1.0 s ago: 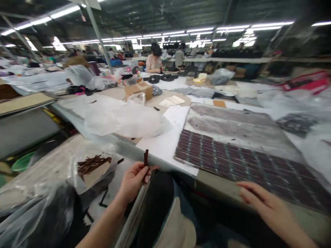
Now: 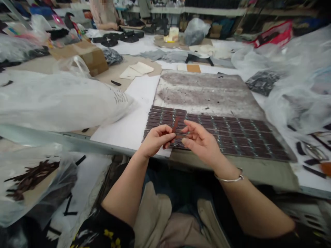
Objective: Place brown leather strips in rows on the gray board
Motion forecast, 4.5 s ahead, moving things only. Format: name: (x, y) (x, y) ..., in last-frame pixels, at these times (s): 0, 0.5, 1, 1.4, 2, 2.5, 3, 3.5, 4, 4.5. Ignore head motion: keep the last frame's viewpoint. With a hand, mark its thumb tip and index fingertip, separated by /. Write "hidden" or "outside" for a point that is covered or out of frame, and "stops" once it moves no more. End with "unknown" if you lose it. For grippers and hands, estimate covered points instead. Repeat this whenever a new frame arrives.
small bunch of brown leather strips: (174, 130) (179, 136) (185, 132) (180, 130) (170, 141) (155, 141) hidden hidden hidden hidden
brown leather strip: hidden hidden hidden hidden (179, 128) (179, 126) (171, 132) (174, 133) (165, 134) (153, 136)
left hand: (176, 135)/(171, 136) (178, 130)/(183, 133) (184, 129)/(181, 134) (174, 126)/(179, 130) (173, 126)/(175, 128) (161, 127)/(160, 124) (166, 128)/(170, 133) (169, 134)/(170, 129) (161, 132)/(161, 137) (148, 133)/(148, 138)
right hand: (183, 141)/(183, 124) (183, 133)/(181, 133) (188, 127)/(186, 127) (191, 123)/(192, 124) (185, 131)/(183, 129) (185, 133)/(185, 130) (178, 140)/(177, 137) (180, 133)/(180, 132) (171, 133)/(171, 137) (160, 136)/(160, 140)

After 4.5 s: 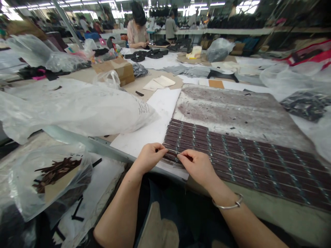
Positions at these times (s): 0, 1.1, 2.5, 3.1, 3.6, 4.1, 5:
left hand: (168, 149)/(166, 154) (163, 152)/(162, 156) (158, 149)/(163, 149) (158, 156)/(166, 154) (157, 156)/(166, 155) (156, 156)/(165, 156) (179, 147)/(186, 149)
right hand: (180, 155)/(179, 159) (177, 157)/(179, 162) (182, 154)/(178, 151) (183, 163)/(173, 157) (182, 162)/(173, 157) (183, 162)/(174, 158) (189, 164)/(185, 159)

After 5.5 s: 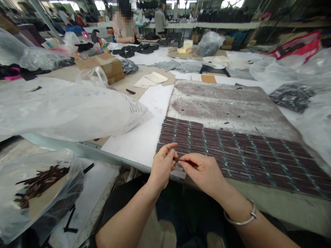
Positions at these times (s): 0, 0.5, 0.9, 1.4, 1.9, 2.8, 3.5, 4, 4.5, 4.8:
brown leather strip: (179, 161) (181, 158) (179, 159) (178, 159) (180, 160) (176, 159) (186, 154) (176, 159) stops
left hand: (176, 149)/(176, 145) (161, 147)/(164, 145) (162, 160)/(172, 158) (164, 162)/(173, 158) (166, 162)/(174, 159) (163, 158)/(170, 155) (164, 155)/(169, 153) (163, 157)/(170, 155) (165, 161)/(174, 156) (167, 162)/(175, 158)
right hand: (182, 162)/(178, 161) (190, 158)/(191, 163) (188, 159)/(188, 165) (187, 160)/(187, 165) (189, 160)/(190, 165) (184, 159)/(182, 163) (191, 155)/(190, 159) (187, 161)/(185, 166) stops

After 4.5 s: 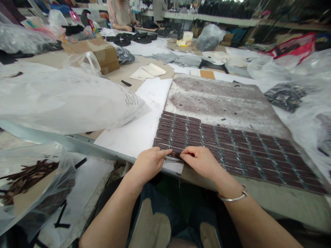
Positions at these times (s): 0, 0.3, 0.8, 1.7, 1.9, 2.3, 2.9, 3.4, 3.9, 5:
left hand: (162, 156)/(171, 151) (164, 157)/(172, 153) (164, 156)/(173, 154) (165, 157)/(172, 155) (165, 156)/(172, 155) (164, 157)/(171, 156) (164, 157)/(171, 155) (164, 156)/(172, 155) (164, 155)/(171, 155) (171, 141)/(173, 137)
right hand: (184, 155)/(182, 160) (184, 154)/(182, 160) (185, 155)/(183, 159) (188, 155)/(187, 160) (187, 156)/(187, 160) (187, 157)/(188, 160) (195, 156)/(190, 153) (192, 160)/(180, 155) (191, 162)/(180, 159) (175, 169)/(169, 166)

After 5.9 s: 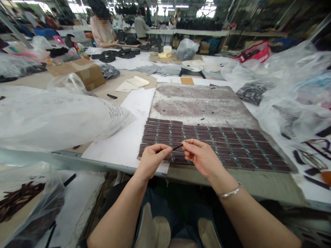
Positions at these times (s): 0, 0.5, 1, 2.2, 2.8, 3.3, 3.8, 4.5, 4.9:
brown leather strip: (177, 147) (179, 146) (179, 160) stops
left hand: (173, 148)/(172, 151) (173, 150)/(173, 153) (173, 156)/(171, 162) (173, 158)/(170, 161) (166, 160)/(172, 158) (164, 159)/(169, 157) (169, 162)/(174, 159) stops
right hand: (184, 143)/(183, 144) (185, 145)/(186, 147) (189, 157)/(189, 161) (188, 158)/(189, 161) (193, 155)/(186, 155) (192, 164)/(181, 160) (192, 163)/(182, 161) (184, 156)/(187, 158) (186, 157)/(189, 159)

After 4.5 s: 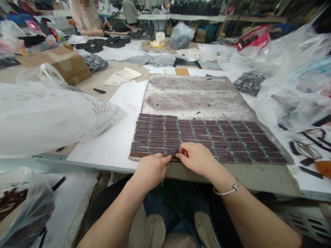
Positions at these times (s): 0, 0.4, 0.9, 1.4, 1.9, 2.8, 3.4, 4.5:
small bunch of brown leather strips: hidden hidden hidden (150, 154) (161, 157) (158, 153) stops
brown leather strip: (174, 158) (173, 158) (167, 157) (170, 158) hidden hidden hidden hidden
left hand: (164, 163)/(171, 157) (163, 161)/(169, 157) (156, 151)/(161, 148) (153, 151)/(154, 145) (156, 151)/(154, 135) (158, 151)/(158, 149) stops
right hand: (179, 154)/(182, 156) (181, 155)/(184, 157) (174, 155)/(181, 157) (179, 152)/(184, 156) (159, 161)/(157, 156) (159, 150)/(160, 153) (158, 151)/(161, 156) (159, 152)/(159, 151)

